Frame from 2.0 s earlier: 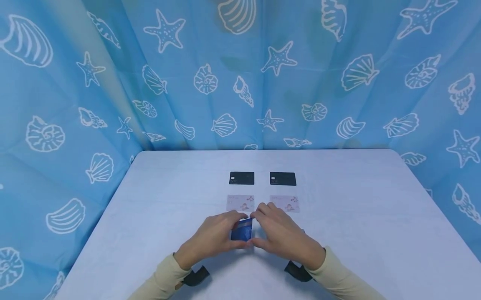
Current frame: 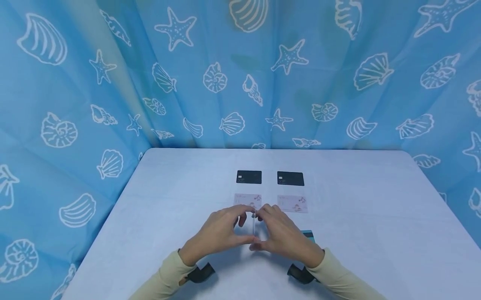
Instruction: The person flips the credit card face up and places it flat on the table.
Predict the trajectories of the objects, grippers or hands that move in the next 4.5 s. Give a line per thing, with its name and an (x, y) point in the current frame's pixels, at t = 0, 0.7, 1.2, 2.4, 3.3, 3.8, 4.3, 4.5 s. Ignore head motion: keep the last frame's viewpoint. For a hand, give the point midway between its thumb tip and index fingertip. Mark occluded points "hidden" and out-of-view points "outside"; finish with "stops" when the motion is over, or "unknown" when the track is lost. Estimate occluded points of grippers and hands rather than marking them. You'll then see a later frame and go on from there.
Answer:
dark blue VIP card: (254, 227) (250, 230) (251, 227) (248, 229) (247, 237) (244, 237) (248, 240) (248, 240)
left hand: (261, 222) (256, 218) (249, 217) (239, 223) (238, 229) stops

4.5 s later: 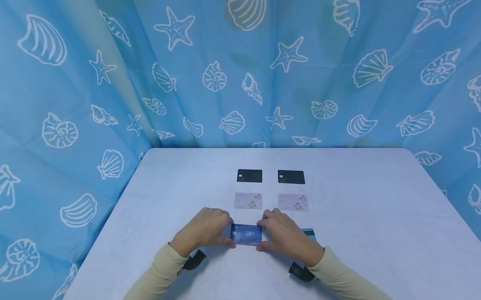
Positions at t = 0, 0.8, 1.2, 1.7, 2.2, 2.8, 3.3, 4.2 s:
teal VIP card: (308, 233) (308, 233) (308, 233) (308, 233) (308, 233) (299, 239) stops
left hand: (238, 232) (243, 221) (253, 213) (274, 222) (282, 232) (287, 238) (290, 237) (289, 235)
right hand: (260, 233) (265, 217) (280, 204) (304, 208) (307, 226) (309, 234) stops

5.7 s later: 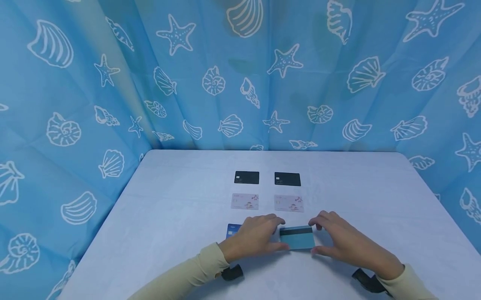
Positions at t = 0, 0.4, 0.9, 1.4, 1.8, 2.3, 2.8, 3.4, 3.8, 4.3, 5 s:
left hand: (290, 232) (297, 232) (303, 234) (306, 234) (306, 233) stops
right hand: (309, 235) (309, 235) (308, 233) (305, 234) (306, 234) (304, 237) (303, 236) (300, 237) (298, 237) stops

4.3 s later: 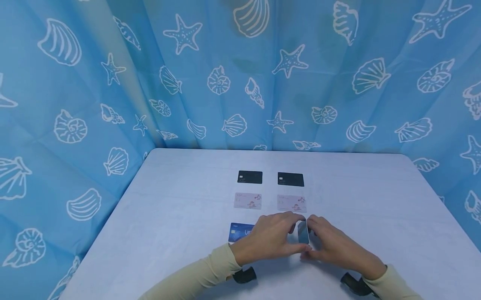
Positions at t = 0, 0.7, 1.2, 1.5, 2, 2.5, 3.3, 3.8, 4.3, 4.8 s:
teal VIP card: (304, 233) (303, 233) (303, 232) (302, 231) (301, 232) (299, 233) (297, 235) (297, 236) stops
left hand: (310, 230) (310, 230) (306, 227) (305, 225) (299, 225) (294, 226) (289, 228) (287, 230) stops

